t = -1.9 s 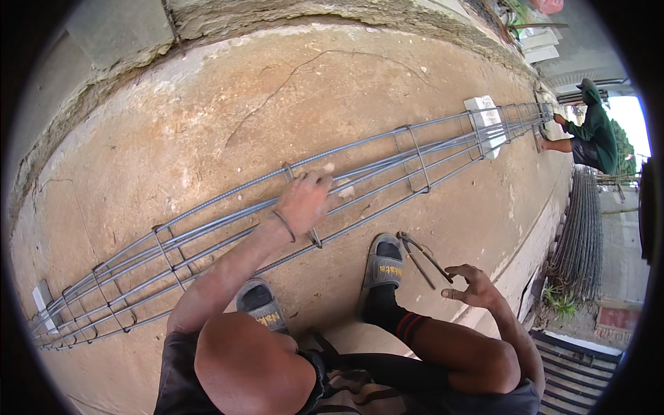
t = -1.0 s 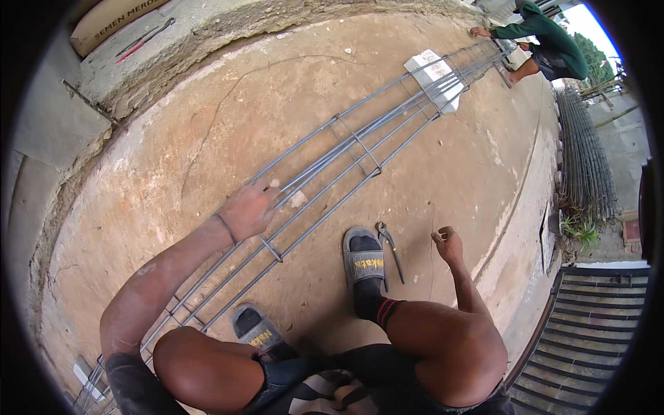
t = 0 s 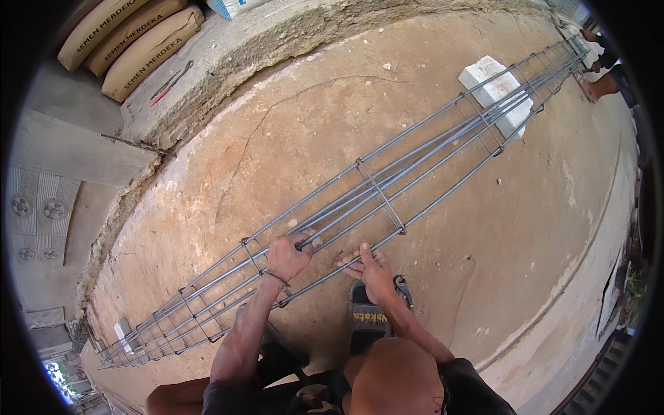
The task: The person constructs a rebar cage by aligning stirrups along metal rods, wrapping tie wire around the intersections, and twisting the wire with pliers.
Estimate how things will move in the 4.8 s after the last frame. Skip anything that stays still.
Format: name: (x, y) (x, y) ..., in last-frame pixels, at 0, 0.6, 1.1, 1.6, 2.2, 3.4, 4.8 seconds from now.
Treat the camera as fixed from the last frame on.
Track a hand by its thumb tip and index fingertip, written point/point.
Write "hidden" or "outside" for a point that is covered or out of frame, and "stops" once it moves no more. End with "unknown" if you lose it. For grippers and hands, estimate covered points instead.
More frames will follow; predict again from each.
thin tie wire: (466, 285) (466, 285) (461, 302) (468, 293) (450, 291) (438, 217) (459, 270)
long rebar cage with stirrups: (268, 268) (326, 238) (332, 236) (331, 236) (331, 234) (335, 228) (337, 229)
bundle of loose steel rods: (316, 220) (351, 210) (355, 218) (347, 216) (342, 215) (355, 201) (358, 199)
left hand: (308, 248)/(308, 238) (360, 228)/(352, 223) (388, 203)/(380, 199) (411, 196)/(410, 205) (398, 235)/(403, 232) (378, 182)/(383, 175) (380, 182)/(372, 177)
right hand: (365, 244)/(355, 253) (403, 269)/(403, 269) (462, 278)/(467, 281) (432, 234)/(435, 227) (420, 231)/(422, 231) (430, 216)/(432, 209) (406, 212)/(408, 211)

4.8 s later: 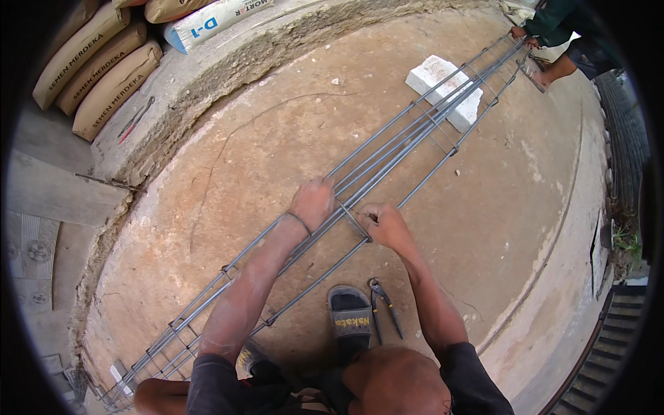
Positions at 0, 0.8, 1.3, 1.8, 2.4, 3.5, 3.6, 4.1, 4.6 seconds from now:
thin tie wire: (415, 259) (425, 262) (431, 257) (344, 213) (329, 213) (348, 211) (350, 211) (348, 209) (355, 213)
long rebar cage with stirrups: (301, 244) (294, 247) (294, 247) (288, 248) (295, 240) (300, 247) stops
bundle of loose steel rods: (316, 213) (305, 222) (308, 223) (299, 224) (304, 213) (299, 221) (298, 221) (290, 230) (290, 230)
left hand: (335, 194)/(327, 190) (337, 240)/(338, 225) (333, 222)/(327, 211) (333, 220)/(327, 215) (330, 224)/(326, 213) (335, 215)/(335, 209) (335, 216)/(333, 211) (339, 212)/(338, 211) (340, 207)/(338, 203)
right hand: (365, 218)/(366, 217) (360, 220)/(360, 219) (362, 218)/(363, 218) (338, 217)/(345, 201) (338, 217)/(341, 206) (345, 219)/(350, 209) (347, 217)/(353, 201) (348, 222)/(346, 209) (358, 220)/(367, 214)

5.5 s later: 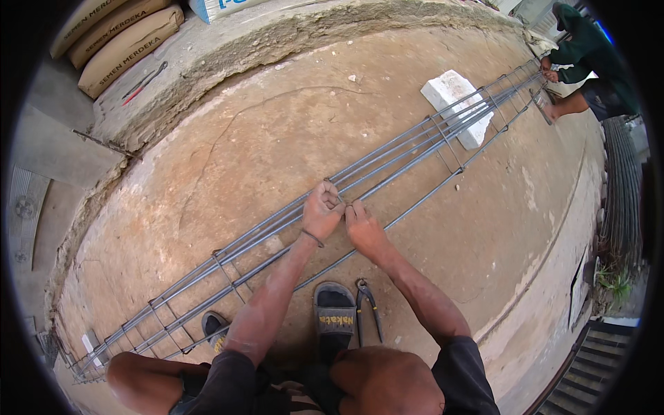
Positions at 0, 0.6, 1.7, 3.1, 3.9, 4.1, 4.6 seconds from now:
metal pincer pliers: (366, 303) (366, 303) (366, 303) (366, 303) (364, 299) (365, 300) (392, 291)
thin tie wire: (345, 206) (362, 220) (340, 215) (353, 209) (374, 262) (373, 267) (366, 273)
left hand: (341, 205)/(337, 193) (341, 211)/(345, 204) (329, 207)/(343, 205) (336, 215)/(341, 193) (367, 235)/(364, 237) (365, 235)/(368, 238) (359, 236)/(362, 225)
right hand: (353, 223)/(353, 216) (365, 230)/(369, 227) (334, 237)/(336, 225) (368, 219)/(368, 213) (363, 313)/(379, 300) (370, 315)/(381, 305) (406, 318)/(400, 314)

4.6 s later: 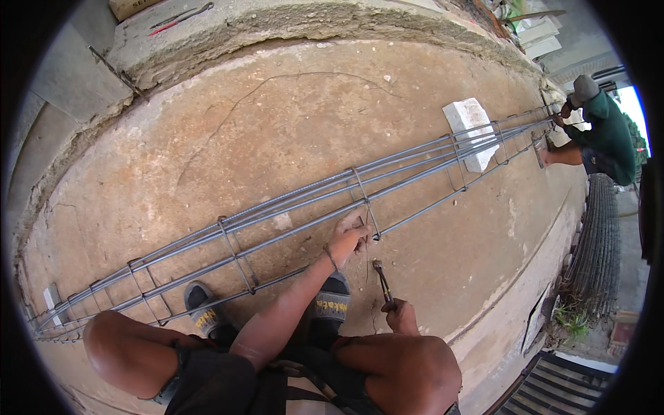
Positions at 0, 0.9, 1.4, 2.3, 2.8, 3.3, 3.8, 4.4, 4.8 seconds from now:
metal pincer pliers: (384, 285) (401, 212) (393, 210) (391, 202) (401, 211) (395, 234) (410, 222) (394, 239) (399, 220)
thin tie wire: (367, 265) (394, 270) (394, 273) (424, 281) (419, 284) (454, 289) (451, 299) (447, 310) (460, 297)
left hand: (367, 228)/(370, 218) (382, 227)/(373, 206) (383, 227)/(374, 206) (400, 237)/(397, 218) (398, 239)/(394, 219) (388, 196)/(408, 201) (401, 200)/(404, 199) (398, 214)/(406, 215) (393, 198)/(404, 197)
right hand: (391, 313)/(385, 308) (418, 234)/(423, 209) (414, 232)/(420, 206) (423, 221)/(423, 196) (429, 227)/(430, 217) (408, 245)/(400, 245) (421, 250)/(440, 224) (400, 266)/(410, 277) (418, 229)/(427, 219)

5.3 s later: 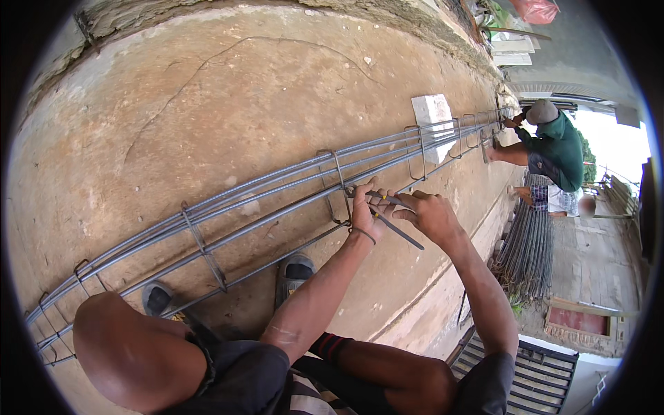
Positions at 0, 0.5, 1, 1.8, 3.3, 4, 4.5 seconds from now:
metal pincer pliers: (382, 206) (386, 210) (381, 221) (388, 207) (391, 204) (390, 253) (408, 252)
thin tie wire: (449, 268) (464, 253) (433, 284) hidden hidden hidden hidden
left hand: (372, 183)/(378, 180) (371, 186)/(378, 192) (376, 194)/(379, 187) (375, 185)/(382, 187) (374, 179)/(376, 190) (394, 225)/(393, 241) (407, 241)/(400, 249)
right hand: (399, 220)/(400, 201) (403, 223)/(413, 220) (388, 240)/(393, 253) (410, 225)/(411, 217) (417, 219)/(418, 200) (387, 288)/(386, 277) (428, 289)/(438, 275)

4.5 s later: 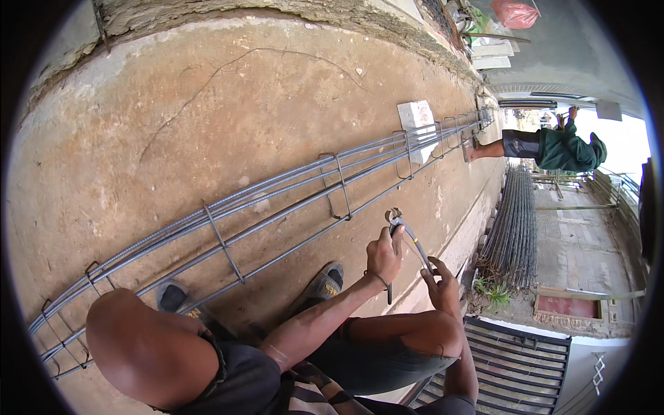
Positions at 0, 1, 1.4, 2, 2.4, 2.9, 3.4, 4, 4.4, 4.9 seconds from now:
metal pincer pliers: (403, 241) (471, 233) (434, 225) (454, 259) (462, 271) (484, 245) (500, 219) (473, 184) (484, 192) (484, 192)
thin tie wire: hidden (425, 234) (412, 222) (426, 241) (448, 284) (475, 265) (461, 232) (446, 200) (455, 194) (455, 214)
long rebar cage with stirrups: (285, 212) (285, 212) (285, 212) (285, 212) (317, 180) (310, 186) (298, 197) (290, 206) (319, 191) (315, 194)
bundle of loose steel rods: (276, 186) (276, 186) (276, 186) (276, 186) (330, 148) (327, 152) (320, 159) (325, 164) (361, 156) (365, 155)
left hand: (402, 230)/(396, 238) (396, 188)/(394, 195) (394, 211)/(381, 207) (395, 143)/(392, 123) (379, 146)/(370, 153) (377, 155)/(372, 154) (374, 154)/(367, 152) (373, 160)/(367, 156) (397, 168)/(397, 153) (389, 183)/(393, 157)
right hand: (423, 272)/(430, 260) (437, 194)/(434, 194) (408, 213)/(403, 208) (409, 258)/(407, 254) (435, 279)/(430, 276) (463, 261)/(451, 259) (492, 227)/(498, 227) (443, 199)/(443, 196) (430, 180)/(427, 171) (435, 188)/(432, 183)

